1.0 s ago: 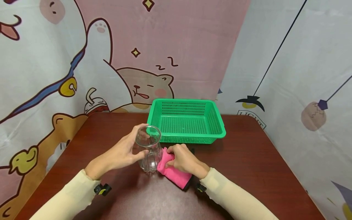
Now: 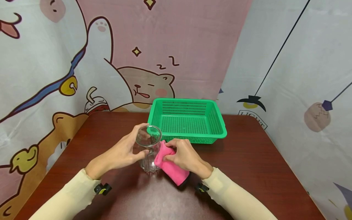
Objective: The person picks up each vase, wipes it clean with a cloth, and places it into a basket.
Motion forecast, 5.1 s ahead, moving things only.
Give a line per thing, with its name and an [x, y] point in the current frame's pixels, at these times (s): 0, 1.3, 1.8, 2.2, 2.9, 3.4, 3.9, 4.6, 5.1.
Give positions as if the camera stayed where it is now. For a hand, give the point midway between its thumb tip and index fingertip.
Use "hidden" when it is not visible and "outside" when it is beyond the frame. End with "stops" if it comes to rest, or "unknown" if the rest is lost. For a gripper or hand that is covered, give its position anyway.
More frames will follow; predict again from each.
pink cloth: [172, 165] [170, 154] [173, 154] [176, 153] [177, 154] [178, 154] [176, 154] [168, 156] [166, 157]
right hand: [166, 153] [168, 141] [171, 141] [175, 140] [177, 141] [178, 142] [175, 143] [168, 143] [167, 144]

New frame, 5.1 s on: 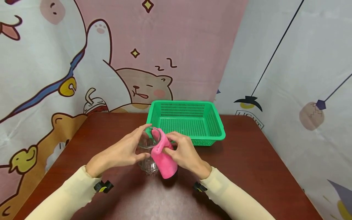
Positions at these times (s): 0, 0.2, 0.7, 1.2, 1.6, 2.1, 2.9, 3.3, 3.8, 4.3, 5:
pink cloth: [164, 156] [164, 156] [165, 159] [166, 161] [167, 162] [168, 164] [173, 171] [173, 171] [172, 169] [169, 165] [165, 160]
right hand: [165, 144] [165, 146] [163, 151] [164, 153] [164, 155] [166, 157] [170, 165] [169, 163] [166, 160] [164, 154] [164, 148]

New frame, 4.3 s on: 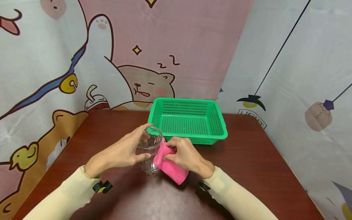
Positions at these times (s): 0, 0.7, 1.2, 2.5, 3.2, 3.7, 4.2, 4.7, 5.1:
pink cloth: [171, 164] [166, 159] [167, 155] [168, 162] [172, 166] [176, 171] stops
right hand: [166, 154] [166, 147] [166, 143] [166, 153] [170, 158] [174, 163] stops

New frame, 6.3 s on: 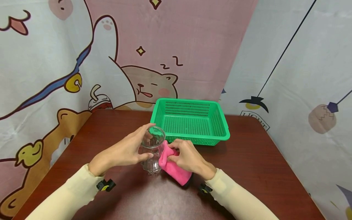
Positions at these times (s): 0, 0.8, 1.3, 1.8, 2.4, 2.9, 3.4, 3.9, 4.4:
pink cloth: [174, 166] [170, 158] [171, 153] [170, 153] [169, 154] [168, 156] [169, 160] [171, 162] [172, 163]
right hand: [170, 155] [168, 146] [170, 140] [170, 141] [170, 143] [169, 145] [168, 148] [168, 152] [169, 154]

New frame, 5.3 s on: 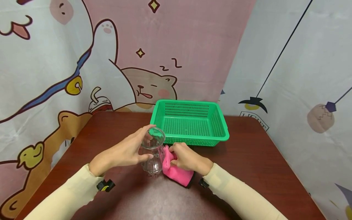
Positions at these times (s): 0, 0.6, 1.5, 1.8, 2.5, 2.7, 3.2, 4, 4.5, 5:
pink cloth: [177, 169] [178, 170] [177, 168] [175, 166] [173, 163] [172, 162] [171, 156] [170, 155] [169, 156] [169, 159]
right hand: [175, 161] [175, 161] [172, 157] [171, 155] [168, 151] [167, 150] [169, 143] [168, 142] [168, 143] [167, 148]

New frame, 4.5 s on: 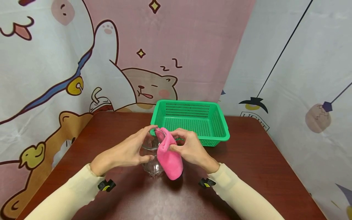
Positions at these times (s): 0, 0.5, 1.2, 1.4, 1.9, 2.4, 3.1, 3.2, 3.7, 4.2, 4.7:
pink cloth: [170, 156] [170, 159] [173, 163] [175, 164] [177, 168] [180, 170] [181, 166] [180, 165] [182, 164] [182, 162] [181, 160]
right hand: [169, 143] [168, 148] [171, 154] [171, 155] [173, 159] [174, 162] [175, 157] [176, 156] [179, 154] [179, 153] [179, 150]

